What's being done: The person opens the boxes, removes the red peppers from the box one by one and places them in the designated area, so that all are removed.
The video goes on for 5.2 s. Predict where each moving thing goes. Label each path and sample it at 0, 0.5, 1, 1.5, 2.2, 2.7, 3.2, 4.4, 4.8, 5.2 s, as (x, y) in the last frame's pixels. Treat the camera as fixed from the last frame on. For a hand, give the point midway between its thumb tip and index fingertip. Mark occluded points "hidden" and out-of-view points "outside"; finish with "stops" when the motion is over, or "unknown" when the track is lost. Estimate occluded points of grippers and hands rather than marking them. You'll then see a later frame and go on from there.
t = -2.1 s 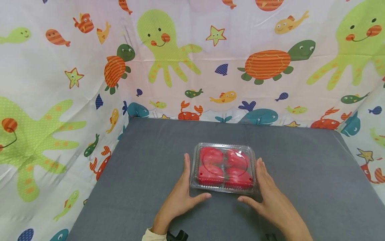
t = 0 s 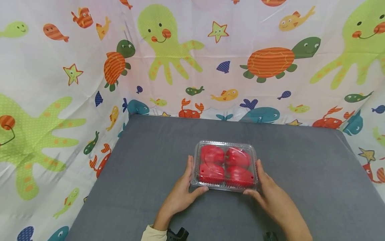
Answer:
clear plastic clamshell box: (225, 166) (226, 166) (226, 166) (226, 166) (227, 165) (228, 164) (228, 163) (230, 162) (230, 160) (230, 158)
left hand: (200, 171) (199, 170) (197, 168) (197, 167) (200, 164) stops
right hand: (251, 176) (251, 177) (252, 179) (255, 178) (258, 177) (260, 174) (262, 167) (265, 148) (265, 144) (266, 142)

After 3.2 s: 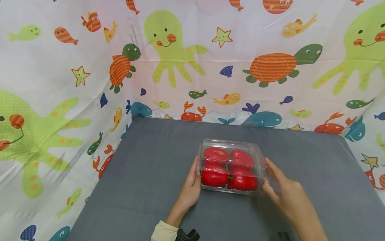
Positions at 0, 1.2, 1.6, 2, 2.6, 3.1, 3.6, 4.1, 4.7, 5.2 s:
clear plastic clamshell box: (230, 166) (232, 164) (232, 163) (232, 161) (232, 160) (232, 158) (232, 157) (232, 156) stops
right hand: (264, 171) (267, 152) (267, 148) (268, 145) (266, 143) (264, 140) (262, 139) (261, 139) (258, 138) (257, 137)

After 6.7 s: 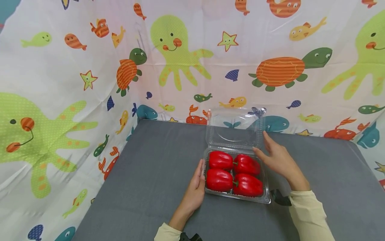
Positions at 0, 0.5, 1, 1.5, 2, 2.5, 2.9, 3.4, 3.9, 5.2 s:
right hand: (258, 141) (257, 142) (257, 143) (257, 146) (256, 149) (257, 149) (253, 152) (247, 168) (245, 180) (243, 183)

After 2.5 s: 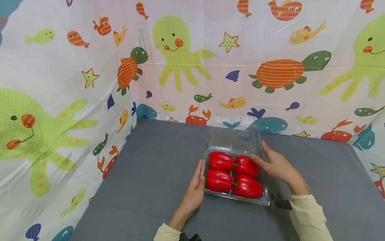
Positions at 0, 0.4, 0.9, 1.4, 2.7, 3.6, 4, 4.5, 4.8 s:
right hand: (257, 149) (253, 153) (246, 168) (245, 180) (243, 183) stops

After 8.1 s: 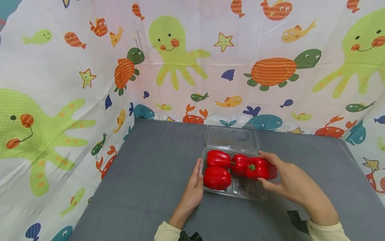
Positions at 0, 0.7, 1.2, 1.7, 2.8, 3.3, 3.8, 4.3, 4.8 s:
red bell pepper: (260, 168) (269, 162) (275, 159) (277, 159) stops
right hand: (259, 169) (268, 163) (274, 160) (275, 159) (275, 160) (274, 161) (274, 160) (274, 159) (251, 158)

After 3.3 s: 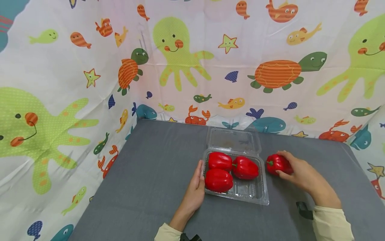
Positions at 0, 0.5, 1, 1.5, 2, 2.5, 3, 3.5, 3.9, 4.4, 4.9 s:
right hand: (277, 164) (277, 163) (277, 162) (253, 161) (225, 174) (216, 179) (217, 179) stops

